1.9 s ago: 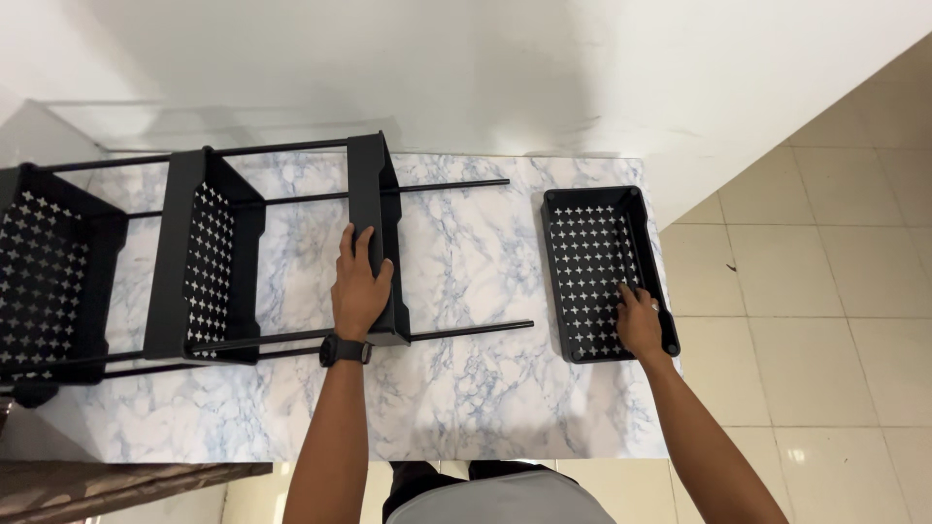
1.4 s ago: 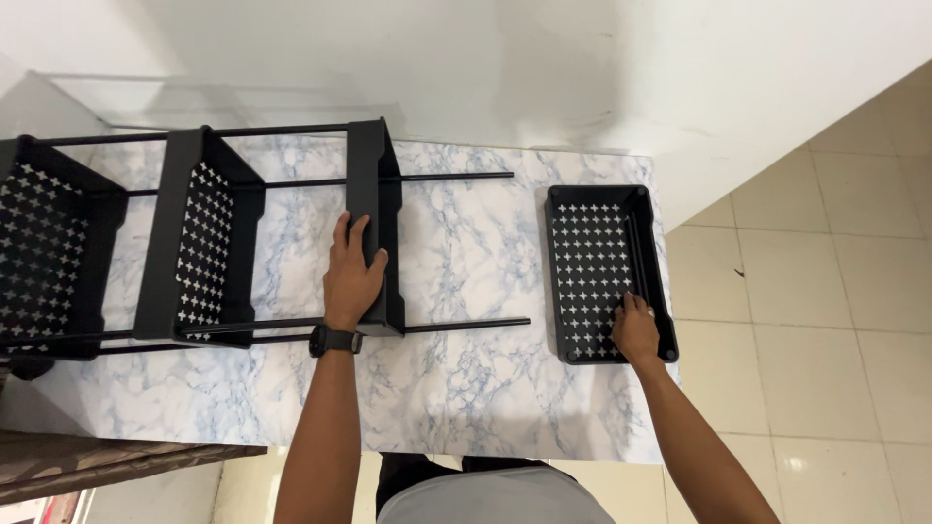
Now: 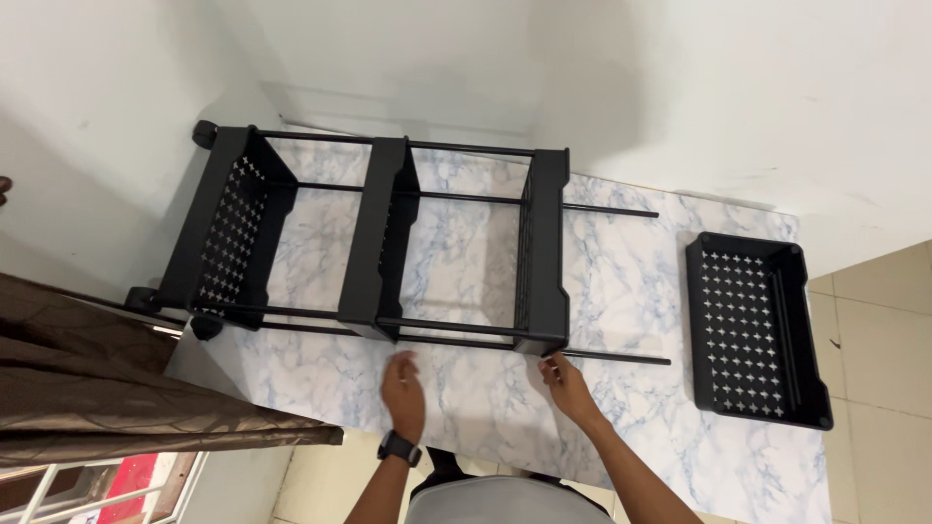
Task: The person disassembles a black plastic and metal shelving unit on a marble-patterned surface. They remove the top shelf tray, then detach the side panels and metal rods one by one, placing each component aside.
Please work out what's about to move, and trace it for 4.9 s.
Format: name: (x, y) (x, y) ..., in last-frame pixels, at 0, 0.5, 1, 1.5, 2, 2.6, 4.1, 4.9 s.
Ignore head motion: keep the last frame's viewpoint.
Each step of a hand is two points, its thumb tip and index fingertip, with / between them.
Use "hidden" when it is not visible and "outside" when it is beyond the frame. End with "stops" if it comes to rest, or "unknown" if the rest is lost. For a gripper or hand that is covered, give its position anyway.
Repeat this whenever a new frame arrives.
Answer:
black wheeled shelving unit: (379, 242) (385, 243) (373, 243) (362, 245) (364, 217) (367, 205) (365, 213) (365, 213)
black metal rod: (616, 357) (623, 360) (649, 351) (728, 334) (718, 276) (703, 262) stops
left hand: (413, 364)/(411, 352) (404, 337)/(361, 325) (398, 326)/(348, 309) (378, 275)/(326, 254) (378, 212)/(335, 195) (375, 191)/(337, 193) (384, 177)/(359, 153) (382, 179)/(357, 154)
right hand: (542, 362)/(544, 360) (551, 354)/(556, 367) (587, 341)/(593, 346) (615, 306)/(624, 297) (622, 281)/(623, 257) (618, 256)/(615, 245) (609, 259)/(623, 245) (621, 252)/(624, 249)

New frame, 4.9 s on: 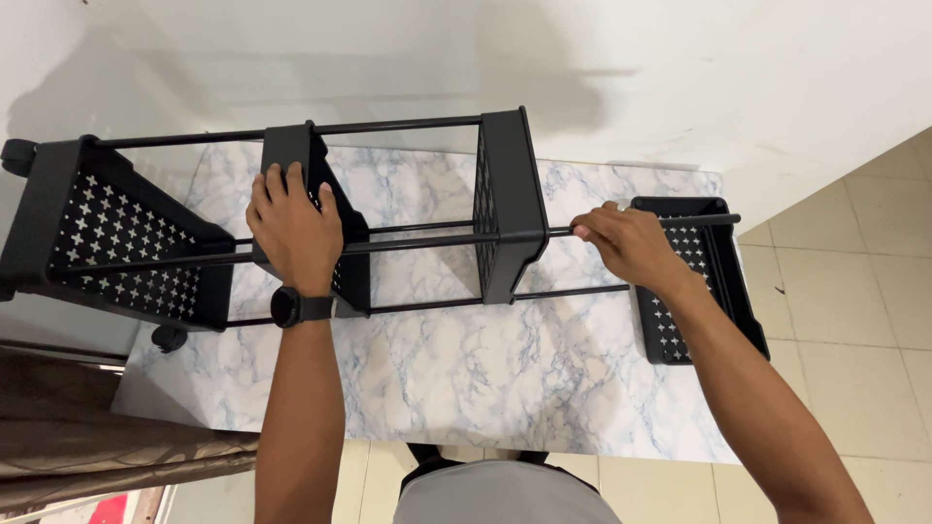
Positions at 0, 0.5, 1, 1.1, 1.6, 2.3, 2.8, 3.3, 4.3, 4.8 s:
black metal rod: (647, 226) (646, 225) (641, 224) (641, 226) (643, 226) (644, 225) (641, 225) (641, 225) (651, 226) (672, 277)
right hand: (572, 230)/(575, 227) (580, 229)/(584, 225) (582, 230)/(586, 224) (582, 232)/(587, 223) (588, 227)/(595, 224) (589, 240)/(600, 225) (591, 243)/(601, 223) (597, 238)/(602, 219) (631, 224)/(628, 218) (664, 279)/(670, 257)

